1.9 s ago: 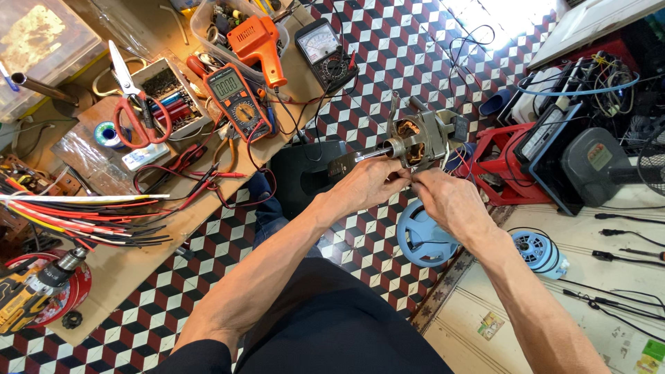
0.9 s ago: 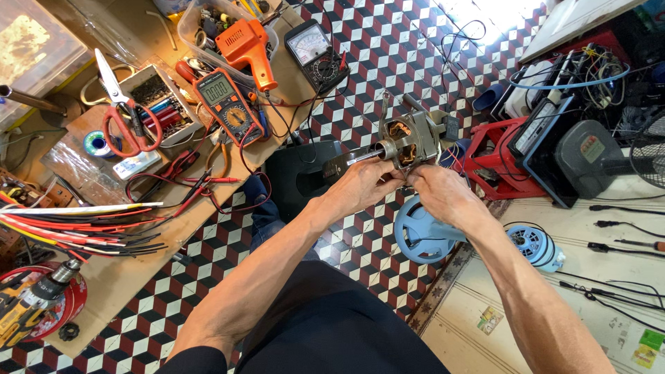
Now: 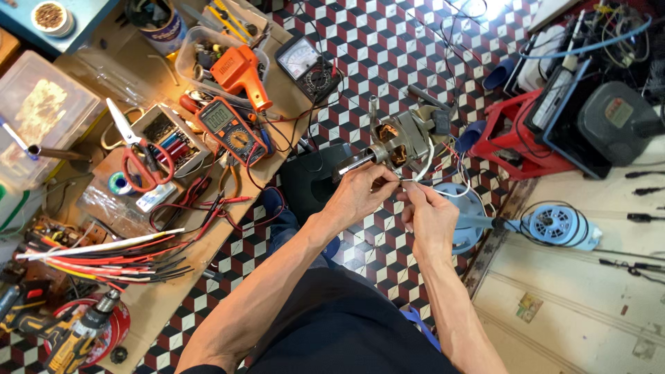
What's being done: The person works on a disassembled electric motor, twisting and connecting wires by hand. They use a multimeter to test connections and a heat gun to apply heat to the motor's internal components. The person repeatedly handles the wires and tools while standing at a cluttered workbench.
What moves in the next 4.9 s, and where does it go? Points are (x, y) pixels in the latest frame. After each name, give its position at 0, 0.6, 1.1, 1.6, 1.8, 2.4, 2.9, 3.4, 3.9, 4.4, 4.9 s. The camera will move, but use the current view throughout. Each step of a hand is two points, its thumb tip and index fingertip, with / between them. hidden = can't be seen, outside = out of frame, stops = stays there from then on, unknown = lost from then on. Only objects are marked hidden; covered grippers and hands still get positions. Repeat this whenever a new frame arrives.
orange soldering gun: (239, 72) (239, 72) (239, 72) (239, 72) (239, 72) (239, 72) (239, 72) (239, 72) (239, 72) (202, 87) (229, 77)
white wire: (447, 193) (438, 197) (434, 198) (432, 196) (432, 193) (426, 197) (424, 194) (425, 203) stops
left hand: (394, 186)/(393, 182) (393, 191)/(392, 185) (391, 193)/(391, 189) (398, 192)/(394, 178) (397, 191)/(396, 181) (396, 190)/(395, 183) (397, 196)/(394, 179) (301, 241)/(297, 240) (128, 264)/(141, 263) (19, 241)/(44, 247) outside
right hand: (411, 188)/(403, 185) (404, 186)/(403, 193) (409, 189)/(401, 191) (419, 193)/(398, 187) (418, 194)/(398, 184) (444, 225)/(421, 219) (410, 237)/(390, 237) (329, 260)/(325, 257) (171, 246)/(176, 228) (209, 119)/(220, 88) (224, 108)/(239, 79)

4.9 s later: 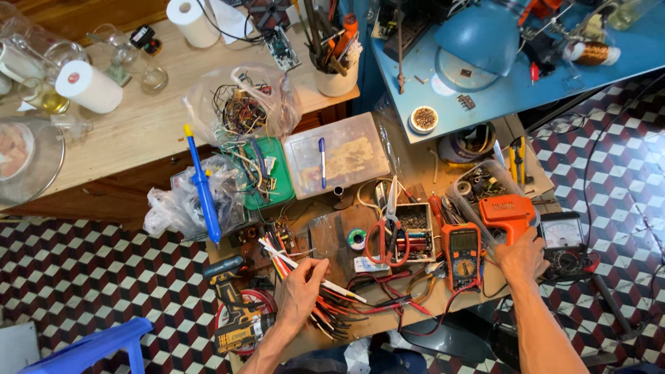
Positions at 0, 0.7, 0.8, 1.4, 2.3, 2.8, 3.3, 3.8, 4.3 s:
orange soldering gun: (508, 215) (571, 250) (584, 280) outside outside outside outside outside outside
small round white flux tin: (423, 119) (421, 123) (413, 121) (485, 364) outside outside outside outside outside
left hand: (324, 261)/(325, 263) (430, 135)/(422, 106) (426, 132)/(415, 107) outside/(496, 357) outside outside outside outside outside
right hand: (497, 243)/(530, 231) (585, 299)/(573, 287) (588, 343)/(571, 318) outside outside outside outside outside outside

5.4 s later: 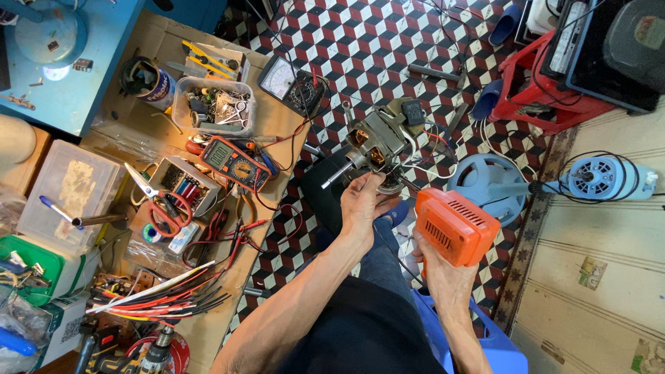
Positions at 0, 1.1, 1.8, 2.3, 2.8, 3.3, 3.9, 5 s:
orange soldering gun: (455, 226) (459, 243) (460, 250) (460, 250) (462, 239) stops
right hand: (418, 234)/(426, 224) (419, 250)/(425, 251) (421, 257)/(423, 260) (421, 252)/(421, 254) (431, 243)/(422, 241) (429, 242)/(426, 242) (424, 245)/(426, 243) (422, 246)/(423, 245)

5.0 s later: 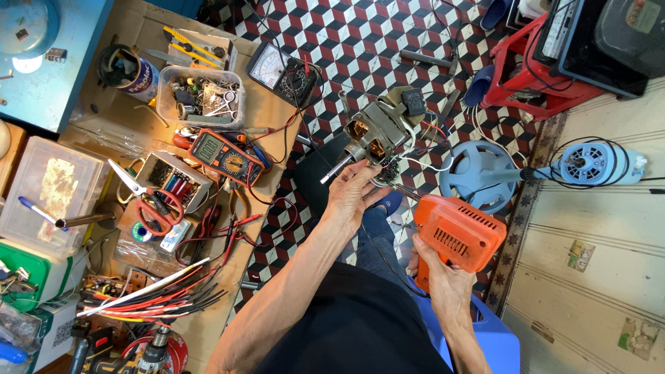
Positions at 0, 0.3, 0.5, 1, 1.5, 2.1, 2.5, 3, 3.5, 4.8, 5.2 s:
right hand: (419, 239)/(420, 238) (417, 238)/(417, 239) (416, 239)/(417, 239) (414, 239)/(415, 240) (419, 237)/(421, 237) (414, 237)/(415, 237) (418, 236)/(416, 236) (415, 236)/(416, 234) (414, 237)/(414, 236) (421, 229)/(423, 225) (422, 231)/(422, 228)

